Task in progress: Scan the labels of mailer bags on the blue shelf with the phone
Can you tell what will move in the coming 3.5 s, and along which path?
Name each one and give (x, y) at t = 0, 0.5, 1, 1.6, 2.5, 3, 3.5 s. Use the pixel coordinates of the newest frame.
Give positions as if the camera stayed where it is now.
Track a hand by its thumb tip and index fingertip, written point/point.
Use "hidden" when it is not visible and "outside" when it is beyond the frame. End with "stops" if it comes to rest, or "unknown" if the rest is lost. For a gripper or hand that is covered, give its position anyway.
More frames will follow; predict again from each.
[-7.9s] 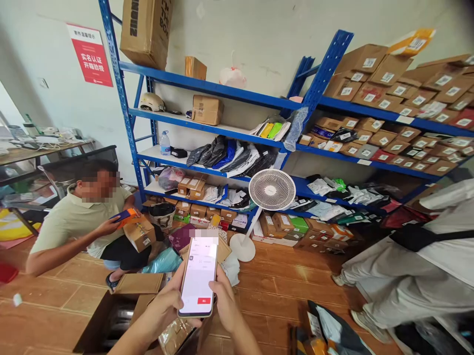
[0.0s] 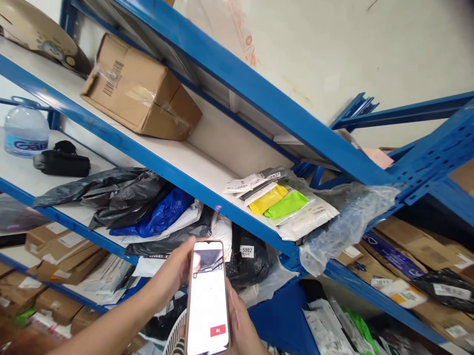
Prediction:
smartphone: (207, 298) (227, 318) (189, 280) (160, 252) (156, 238) stops
white mailer bag: (184, 220) (184, 220) (181, 207) (177, 198) stops
left hand: (191, 236)/(209, 242) (176, 243)/(186, 233) (163, 233)/(178, 225) (160, 219)/(170, 217) (164, 217)/(171, 214) stops
right hand: (227, 277)/(195, 284) (254, 291)/(217, 286) unknown

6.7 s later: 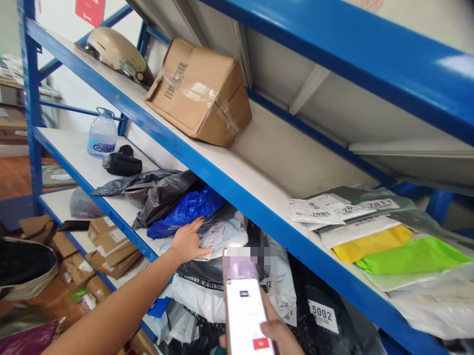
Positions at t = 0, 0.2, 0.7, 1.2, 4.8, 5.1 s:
smartphone: (247, 306) (213, 264) (205, 248) (206, 248) (298, 331) (282, 324)
white mailer bag: (221, 235) (231, 231) (231, 228) (231, 228) (231, 241) (231, 241)
blue mailer bag: (189, 211) (189, 211) (189, 211) (189, 211) (203, 219) (202, 227)
left hand: (211, 249)/(200, 239) (206, 243)/(204, 229) (207, 237)/(209, 224) (210, 241)/(211, 226) (200, 237)/(203, 230) (217, 245)/(227, 233)
right hand: (260, 324)/(246, 282) (220, 268)/(219, 249) (208, 252)/(211, 235) (208, 252)/(212, 235) (300, 335)/(266, 296) (289, 333)/(257, 295)

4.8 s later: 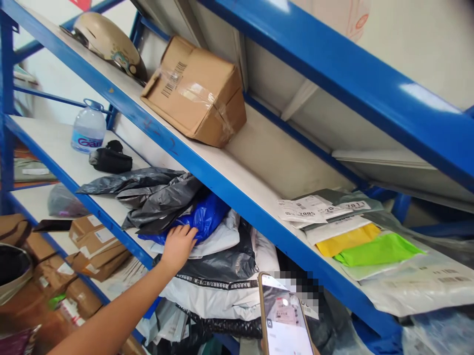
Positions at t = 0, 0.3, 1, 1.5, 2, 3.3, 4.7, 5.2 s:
smartphone: (285, 320) (271, 314) (189, 255) (185, 233) (186, 231) (199, 289) (204, 299) (211, 314)
blue mailer bag: (197, 219) (197, 227) (206, 222) (212, 219) (213, 220) (205, 219) (205, 218) (205, 227)
left hand: (194, 236)/(197, 230) (211, 244)/(220, 233) unknown
right hand: (287, 323)/(256, 290) (277, 322)/(248, 290) (196, 255)/(194, 239) (187, 235)/(200, 217) (188, 233)/(197, 216) (193, 316)/(200, 257) (212, 297)/(203, 276) (215, 320)/(198, 271)

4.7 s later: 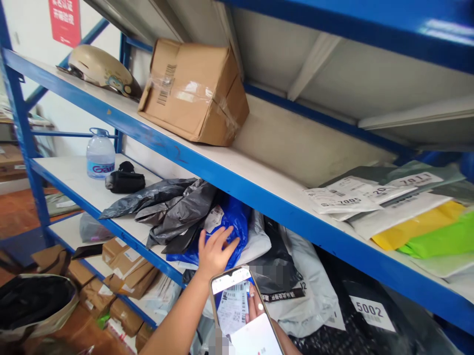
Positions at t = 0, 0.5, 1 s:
smartphone: (244, 320) (257, 341) (197, 290)
blue mailer bag: (226, 225) (228, 235) (228, 235)
left hand: (221, 240)/(229, 233) (199, 248)/(201, 236) (187, 241)/(189, 230)
right hand: (254, 318)/(237, 291) (265, 352)/(231, 287) (202, 303)/(199, 263)

